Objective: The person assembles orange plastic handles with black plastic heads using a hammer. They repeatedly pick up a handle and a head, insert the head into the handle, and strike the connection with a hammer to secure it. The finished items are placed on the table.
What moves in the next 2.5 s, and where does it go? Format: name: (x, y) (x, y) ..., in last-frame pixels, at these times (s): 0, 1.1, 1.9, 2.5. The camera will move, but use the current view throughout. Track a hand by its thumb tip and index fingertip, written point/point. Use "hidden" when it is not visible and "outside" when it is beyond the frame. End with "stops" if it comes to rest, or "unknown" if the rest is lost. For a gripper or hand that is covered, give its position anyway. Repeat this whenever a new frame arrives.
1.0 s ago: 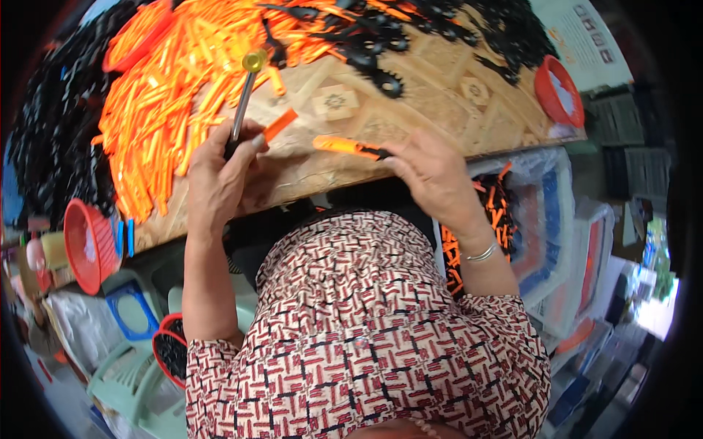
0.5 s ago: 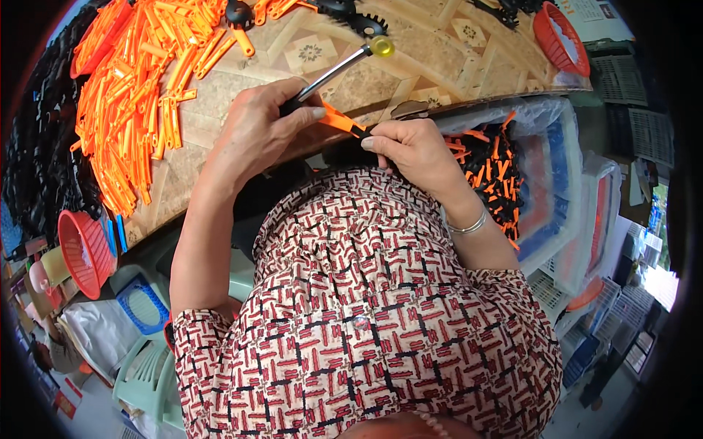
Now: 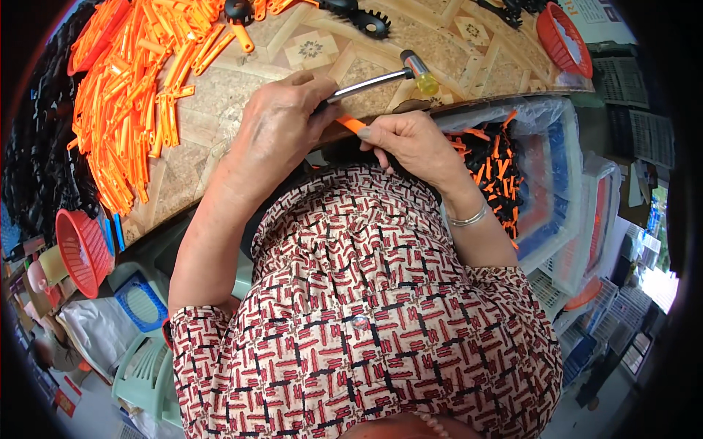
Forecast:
small hammer with yellow and black head: (370, 83) (294, 131) (204, 94) (150, 117)
orange plastic handle piece: (347, 122) (343, 122) (457, 170) hidden
black utensil with orange handle: (366, 133) (360, 142) (476, 179) hidden
left hand: (336, 112)/(325, 97) (254, 174)/(260, 146) (196, 137)/(196, 122) (147, 157)/(156, 142)
right hand: (360, 131)/(369, 154) (350, 133)/(352, 154) (478, 186)/(488, 189) (435, 170)/(420, 142)

